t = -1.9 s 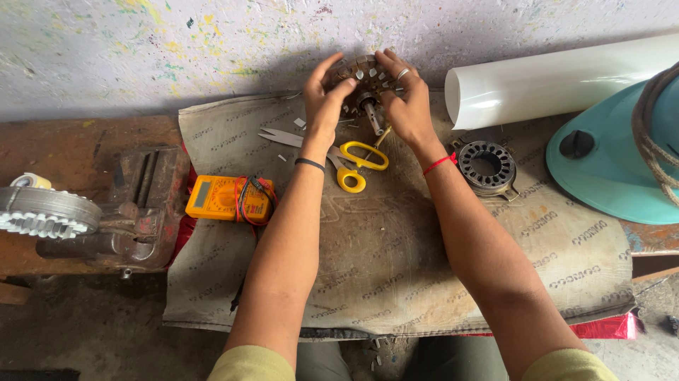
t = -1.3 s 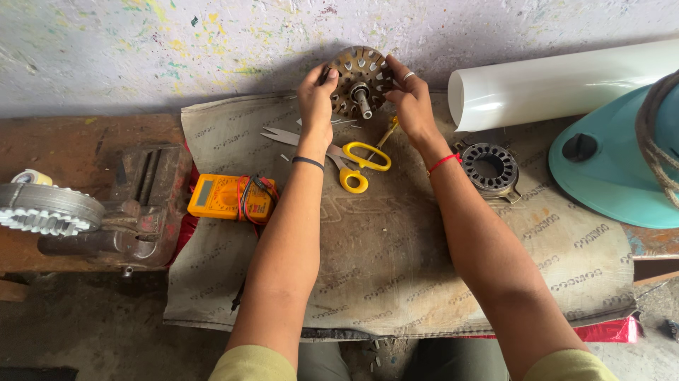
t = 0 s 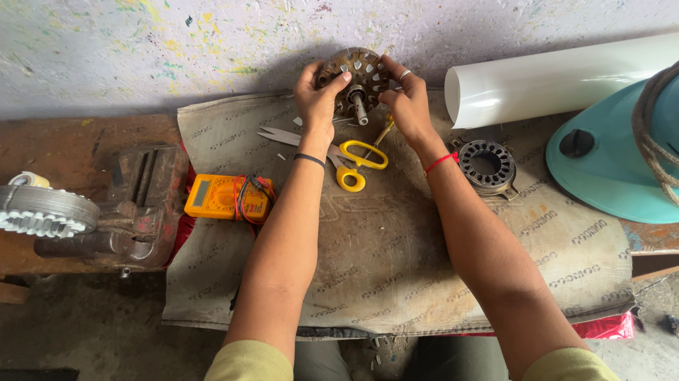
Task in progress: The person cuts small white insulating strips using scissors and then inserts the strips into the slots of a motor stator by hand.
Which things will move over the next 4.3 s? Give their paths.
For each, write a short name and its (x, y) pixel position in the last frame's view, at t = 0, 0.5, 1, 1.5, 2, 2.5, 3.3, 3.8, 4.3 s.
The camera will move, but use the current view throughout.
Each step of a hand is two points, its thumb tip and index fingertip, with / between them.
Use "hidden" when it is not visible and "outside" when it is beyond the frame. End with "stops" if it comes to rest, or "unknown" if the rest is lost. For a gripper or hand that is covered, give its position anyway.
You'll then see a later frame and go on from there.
round slotted metal stator with shaft: (354, 83) (355, 83) (355, 83) (355, 85) (385, 95) (388, 100) (389, 101) (380, 104) (380, 104)
small white insulating strip: hidden hidden hidden hidden hidden hidden hidden (381, 92) (298, 58)
left hand: (347, 76)/(332, 62) (348, 78)/(331, 56) (349, 78)/(333, 59) (348, 79)/(335, 61) (388, 101)/(385, 83) (386, 117)/(390, 83) (384, 110)/(387, 85) (374, 93)/(377, 91) (298, 63)/(295, 58)
right hand: (385, 97)/(385, 56) (386, 99)/(384, 57) (385, 99)/(384, 56) (386, 98)/(384, 60) (414, 88)/(405, 72) (419, 85)/(418, 85) (405, 105)/(405, 119) (389, 91)/(389, 94) (348, 177)/(335, 161)

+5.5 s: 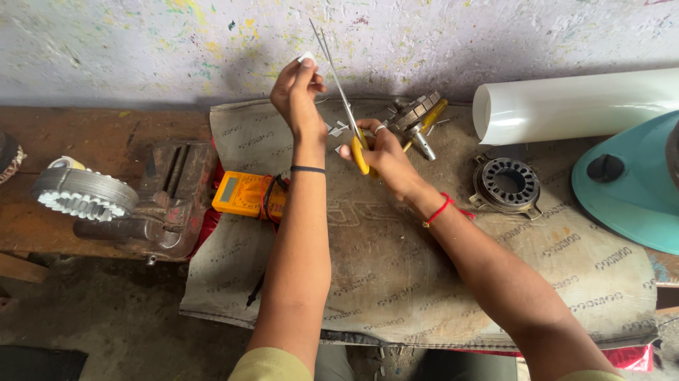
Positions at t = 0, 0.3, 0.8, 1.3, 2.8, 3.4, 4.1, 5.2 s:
yellow-handled scissors: (351, 120) (352, 116) (359, 106) stops
small white insulating strip: (307, 58) (322, 62) (333, 61) (333, 61) (337, 62) (333, 58) stops
left hand: (308, 62)/(307, 57) (324, 66)/(327, 61) (334, 66)/(337, 59) (335, 67)/(337, 60) (339, 66)/(342, 61) (334, 64)/(336, 58) stops

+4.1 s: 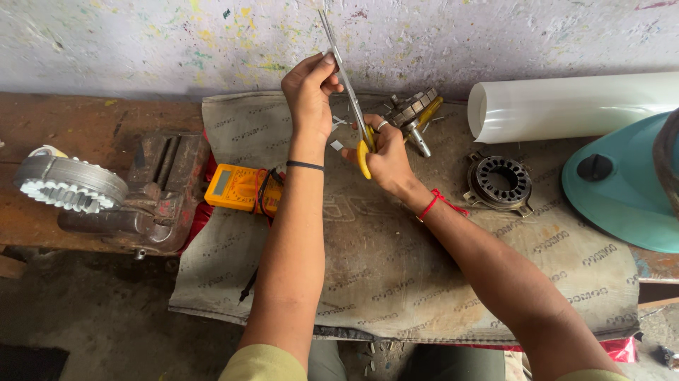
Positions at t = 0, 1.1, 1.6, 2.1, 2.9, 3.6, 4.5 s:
yellow-handled scissors: (358, 108) (359, 105) (360, 104) (361, 104) (356, 127) (347, 155) (347, 155)
small white insulating strip: (329, 53) (332, 51) (336, 51) (335, 52) (318, 50) (384, 77) (465, 68)
left hand: (329, 57)/(332, 54) (332, 61)/(332, 51) (336, 60)/(336, 51) (336, 59)/(336, 52) (314, 51)/(314, 45) (383, 79)/(384, 67) (414, 113)/(417, 94)
right hand: (344, 152)/(355, 127) (343, 149)/(357, 120) (343, 148)/(359, 122) (343, 150)/(356, 124) (356, 156)/(368, 125) (389, 120)/(392, 102) (469, 74)/(468, 72)

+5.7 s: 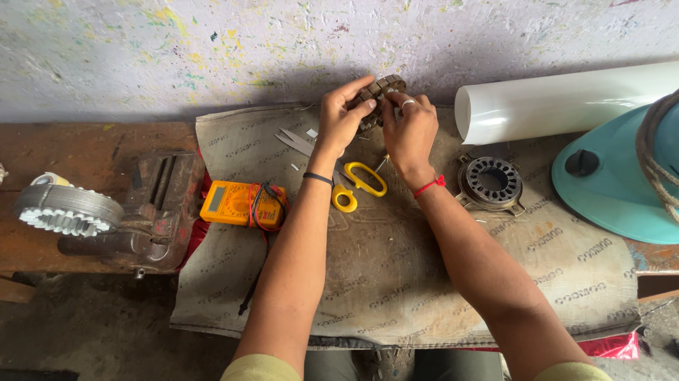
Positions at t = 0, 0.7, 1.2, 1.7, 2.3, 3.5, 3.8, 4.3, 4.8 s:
round slotted metal stator with shaft: (379, 97) (379, 99) (376, 100) (373, 100) (372, 100) (362, 95) stops
left hand: (374, 103)/(374, 78) (373, 103)/(374, 81) (364, 94)/(368, 77) (373, 101)/(371, 80) (373, 103)/(371, 79) (348, 89)/(342, 72) (356, 93)/(343, 68) (356, 89)/(344, 69) (345, 98)/(338, 72)
right hand: (386, 102)/(390, 93) (382, 102)/(384, 95) (387, 103)/(395, 72) (382, 102)/(388, 76) (384, 103)/(389, 78) (391, 102)/(396, 78) stops

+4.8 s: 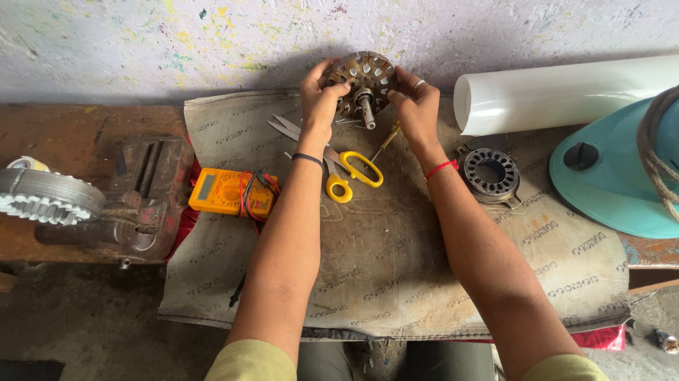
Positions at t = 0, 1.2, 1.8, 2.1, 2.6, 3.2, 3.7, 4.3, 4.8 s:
round slotted metal stator with shaft: (363, 85) (381, 88) (381, 91) (382, 91) (383, 90) (384, 90) (384, 93) (387, 99) (389, 107)
left hand: (346, 86)/(339, 58) (364, 84)/(362, 56) (365, 107)/(367, 77) (366, 103)/(365, 77) (370, 99)/(365, 75) (370, 96)/(364, 77) (351, 85)/(353, 68) (311, 120)/(313, 115) (322, 128)/(322, 123)
right hand: (394, 94)/(397, 68) (411, 93)/(411, 82) (402, 73)/(402, 55) (402, 75)/(403, 56) (407, 76)/(406, 54) (398, 93)/(405, 55) (402, 81)/(412, 56) (410, 86)/(411, 72) (415, 97)/(412, 83)

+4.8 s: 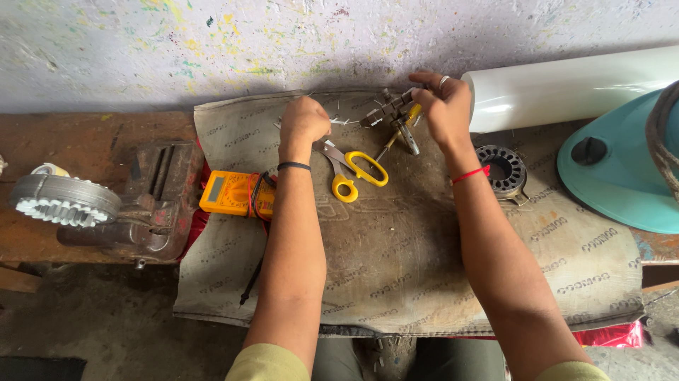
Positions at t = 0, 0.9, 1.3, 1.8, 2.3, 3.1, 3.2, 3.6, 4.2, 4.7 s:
yellow-handled scissors: (332, 152) (335, 154) (337, 153) (336, 127) (342, 107) (343, 97) stops
small white insulating strip: hidden (332, 105) (328, 75) (296, 54) (310, 56) (319, 57) stops
left hand: (327, 130)/(327, 125) (328, 102)/(333, 99) (326, 79)/(328, 77) (296, 59)/(294, 53) (311, 62)/(313, 56) (321, 63)/(322, 57) stops
right hand: (419, 97)/(415, 83) (349, 193)/(347, 162) (345, 174)/(351, 146) (336, 144)/(335, 136) (324, 149)/(343, 121) (335, 144)/(350, 117) (337, 142)/(349, 115) (328, 144)/(350, 115) (330, 145)/(350, 121) (330, 147)/(350, 122)

